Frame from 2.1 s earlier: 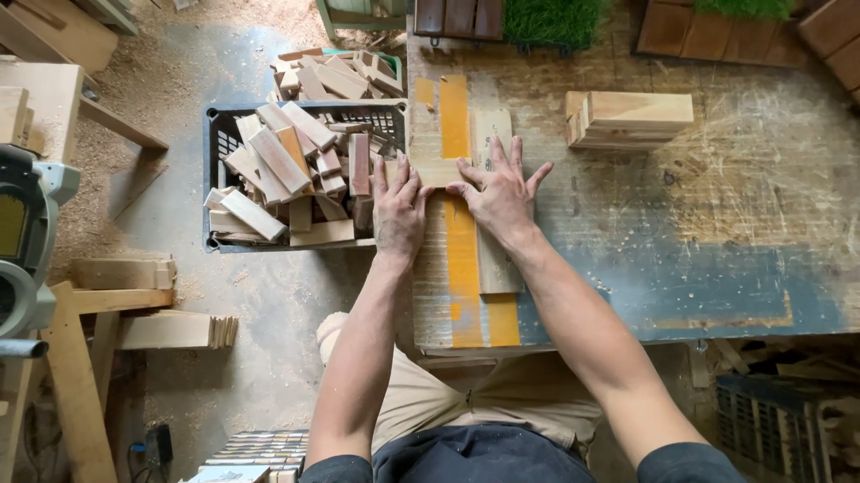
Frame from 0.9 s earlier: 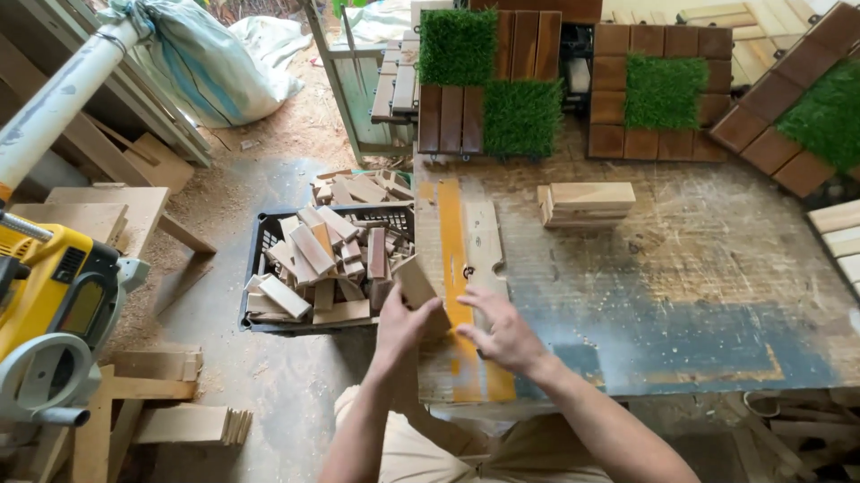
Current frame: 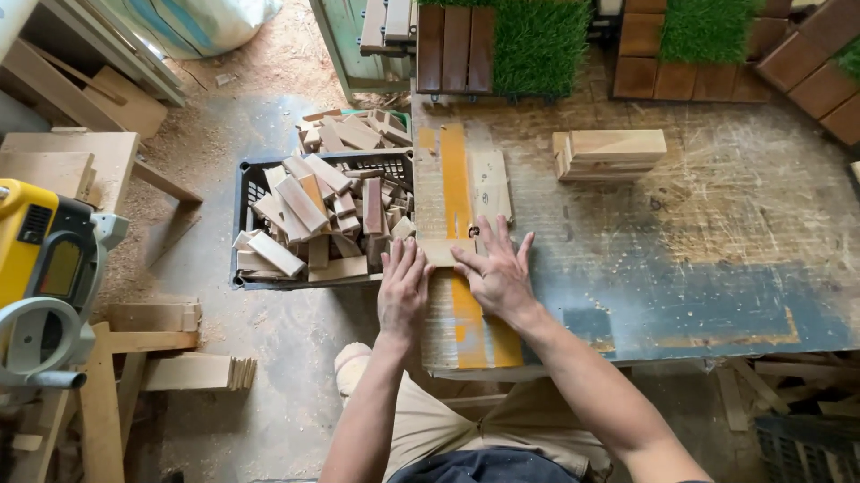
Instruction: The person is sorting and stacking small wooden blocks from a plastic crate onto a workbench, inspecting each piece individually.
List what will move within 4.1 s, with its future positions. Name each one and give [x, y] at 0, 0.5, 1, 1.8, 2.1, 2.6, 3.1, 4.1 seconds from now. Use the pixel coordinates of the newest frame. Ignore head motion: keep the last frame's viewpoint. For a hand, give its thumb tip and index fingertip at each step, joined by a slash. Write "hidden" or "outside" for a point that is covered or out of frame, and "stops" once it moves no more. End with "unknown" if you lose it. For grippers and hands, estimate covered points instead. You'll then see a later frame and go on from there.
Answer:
pale yellowish wooden block: [438, 252] [436, 230] [436, 210] [417, 245] [406, 310] [389, 329] [417, 326] [416, 307]
left hand: [435, 266]/[424, 249] [434, 241]/[423, 224] [434, 219]/[422, 202] [384, 251]/[392, 262] [363, 318]/[383, 339] [342, 336]/[335, 323] [376, 327]/[366, 315] [391, 338]/[385, 338]
right hand: [454, 266]/[451, 251] [452, 242]/[448, 227] [451, 219]/[447, 204] [468, 233]/[469, 233] [429, 297]/[416, 267] [412, 348]/[414, 343] [442, 313]/[442, 309] [404, 368]/[398, 328]

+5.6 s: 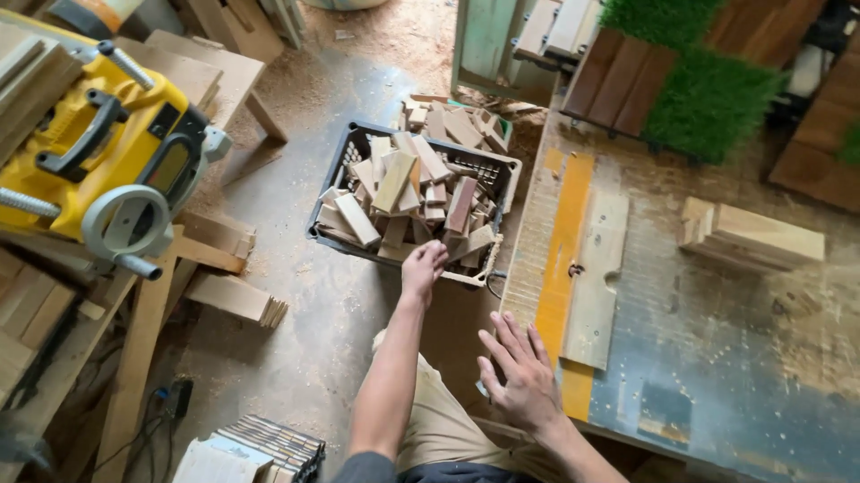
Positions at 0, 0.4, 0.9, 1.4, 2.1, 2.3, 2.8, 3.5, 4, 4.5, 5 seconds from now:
pinkish-brown wooden block: hidden hidden hidden hidden hidden hidden [686, 331] [642, 355] [534, 323] [535, 297] [540, 263]
stack of wooden blocks: [752, 237] [752, 237] [752, 237] [752, 246] [730, 290] [734, 288] [725, 295] stops
left hand: [437, 243]/[439, 242] [505, 307]/[503, 292] [727, 289]/[689, 250] [787, 239]/[710, 203] [780, 306]/[709, 259] [766, 298]/[708, 256] [661, 328]/[646, 293] [603, 353]/[602, 326] [518, 353]/[509, 314] [539, 311]/[532, 289] [544, 277]/[537, 256]
right hand: [481, 362]/[480, 332] [529, 350]/[523, 322] [829, 276]/[821, 276] outside/[821, 253] [839, 305]/[801, 293] [843, 310]/[822, 299] [721, 346]/[740, 337] [677, 373]/[713, 348] [539, 346]/[556, 320] [547, 317]/[552, 295] [551, 283]/[558, 259]

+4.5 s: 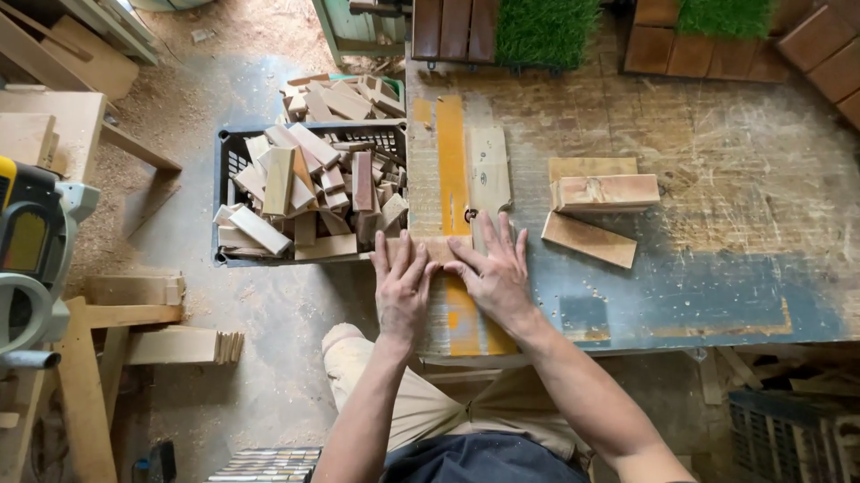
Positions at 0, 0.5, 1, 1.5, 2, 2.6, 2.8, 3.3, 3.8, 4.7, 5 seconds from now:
pinkish-brown wooden block: [430, 251] [430, 219] [429, 205] [431, 160] [419, 151] [422, 270] [427, 269] [431, 263] [430, 218] [434, 145] [427, 152]
left hand: [438, 263]/[426, 243] [435, 228]/[422, 209] [434, 214]/[422, 195] [434, 167]/[422, 152] [433, 180]/[413, 162] [453, 291]/[437, 296] [422, 290]/[396, 310] [442, 276]/[429, 252] [439, 227]/[425, 204] [433, 153]/[424, 137] [419, 172]/[416, 159]
right hand: [445, 267]/[448, 243] [443, 231]/[444, 206] [442, 216]/[445, 192] [440, 166]/[442, 143] [474, 136]/[476, 123] [447, 302]/[447, 272] [456, 297]/[456, 273] [454, 280]/[456, 255] [447, 227]/[452, 205] [448, 152]/[448, 133] [447, 164]/[444, 145]

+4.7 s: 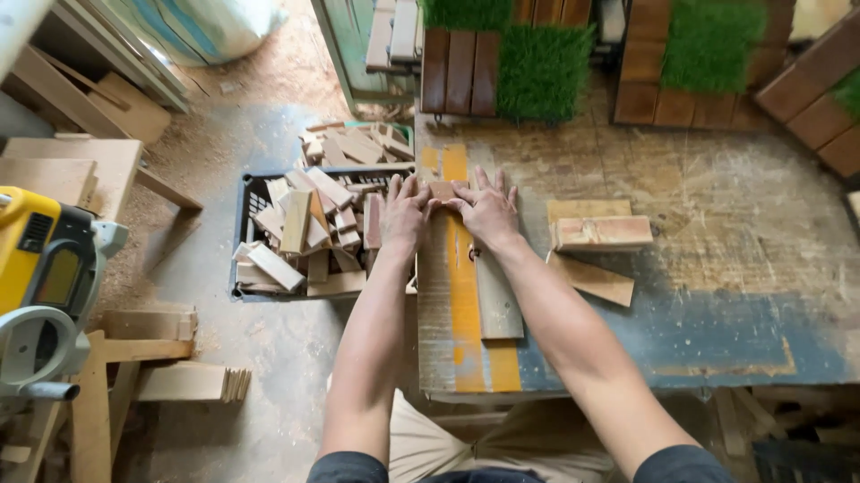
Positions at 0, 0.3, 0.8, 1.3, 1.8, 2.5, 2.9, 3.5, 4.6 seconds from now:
pinkish-brown wooden block: [439, 192] [433, 198] [391, 338] [388, 342] [372, 227] stops
orange-tan wooden block: [591, 279] [591, 279] [591, 279] [591, 279] [591, 279] [591, 279] [581, 281] [523, 321] [437, 315]
left hand: [438, 201]/[430, 186] [425, 218]/[422, 206] [335, 371]/[362, 354] [374, 391]/[369, 374] [351, 278]/[356, 286] [533, 337]/[532, 320] [584, 321]/[560, 273] [506, 353]/[495, 326] [431, 335]/[409, 308]
right hand: [451, 200]/[451, 184] [451, 211]/[448, 194] [396, 335]/[388, 298] [379, 366]/[367, 351] [380, 373]/[366, 367] [577, 327]/[571, 313] [604, 307]/[619, 281] [555, 343]/[567, 322] [454, 332]/[460, 305]

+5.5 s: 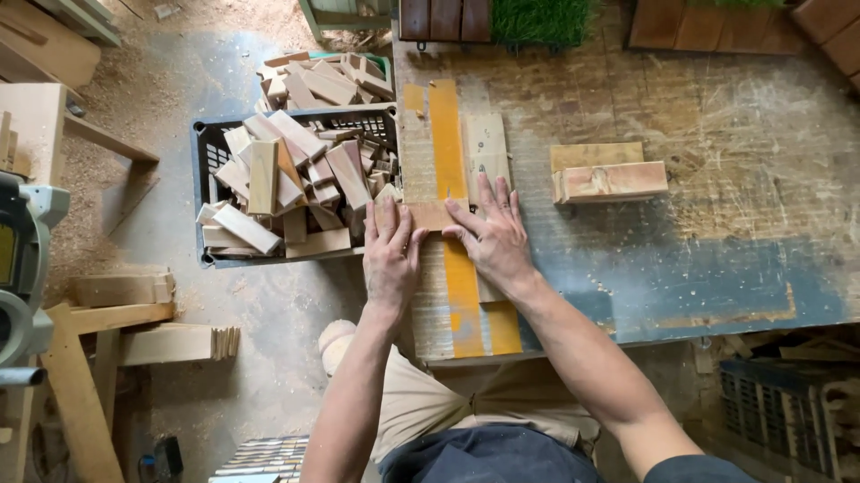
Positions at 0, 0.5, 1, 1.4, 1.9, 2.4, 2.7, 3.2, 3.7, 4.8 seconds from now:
orange-tan wooden block: [426, 216] [422, 198] [423, 156] [408, 163] [418, 313] [431, 295] [431, 269] [424, 220] [423, 201] [420, 323]
left hand: [426, 230]/[408, 206] [425, 210]/[407, 187] [424, 169]/[405, 147] [414, 198]/[399, 177] [441, 318]/[426, 310] [418, 305]/[400, 280] [440, 286]/[411, 256] [435, 232]/[404, 202] [434, 214]/[402, 184] [411, 348]/[405, 331]
right hand: [445, 232]/[447, 203] [440, 212]/[445, 183] [439, 167]/[443, 141] [458, 178]/[468, 141] [449, 344]/[443, 310] [449, 318]/[445, 285] [446, 292]/[443, 262] [442, 236]/[439, 208] [440, 216]/[437, 190] [446, 341]/[433, 319]

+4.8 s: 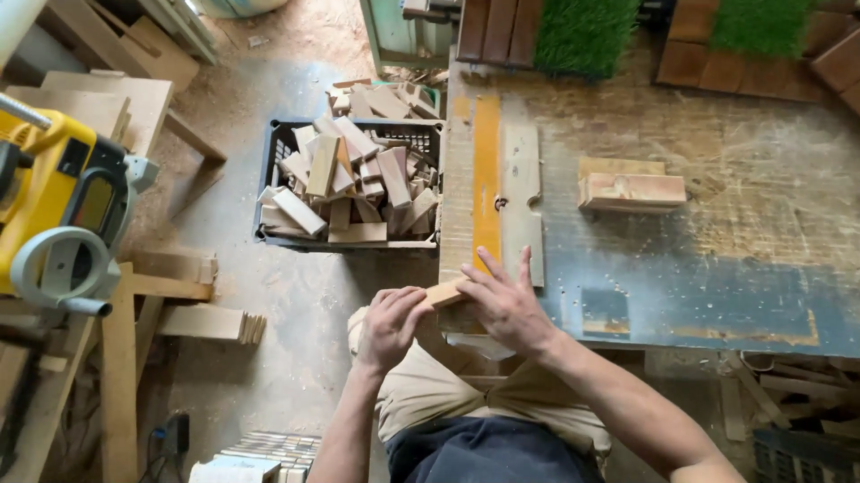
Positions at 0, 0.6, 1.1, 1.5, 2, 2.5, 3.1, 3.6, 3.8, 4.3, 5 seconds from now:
orange-tan wooden block: [441, 294] [424, 277] [422, 288] [418, 285] [420, 290] [424, 281] [429, 285] [419, 281] [418, 284] [353, 217] [290, 208]
left hand: [431, 308]/[428, 292] [354, 279]/[386, 260] [378, 325]/[382, 271] [395, 304]/[375, 278] [416, 301]/[392, 273] [414, 316]/[411, 291] [395, 296]/[406, 294] [385, 284]/[383, 282] [388, 290]/[387, 286] [350, 243]/[343, 233] [307, 216]/[289, 219]
right hand: [464, 307]/[454, 283] [468, 270]/[460, 238] [471, 276]/[457, 248] [468, 280]/[456, 249] [463, 280]/[450, 258] [425, 323]/[386, 313] [437, 322]/[417, 286] [443, 285]/[440, 256] [452, 283]/[449, 271] [434, 288]/[425, 272] [412, 278]/[406, 266]

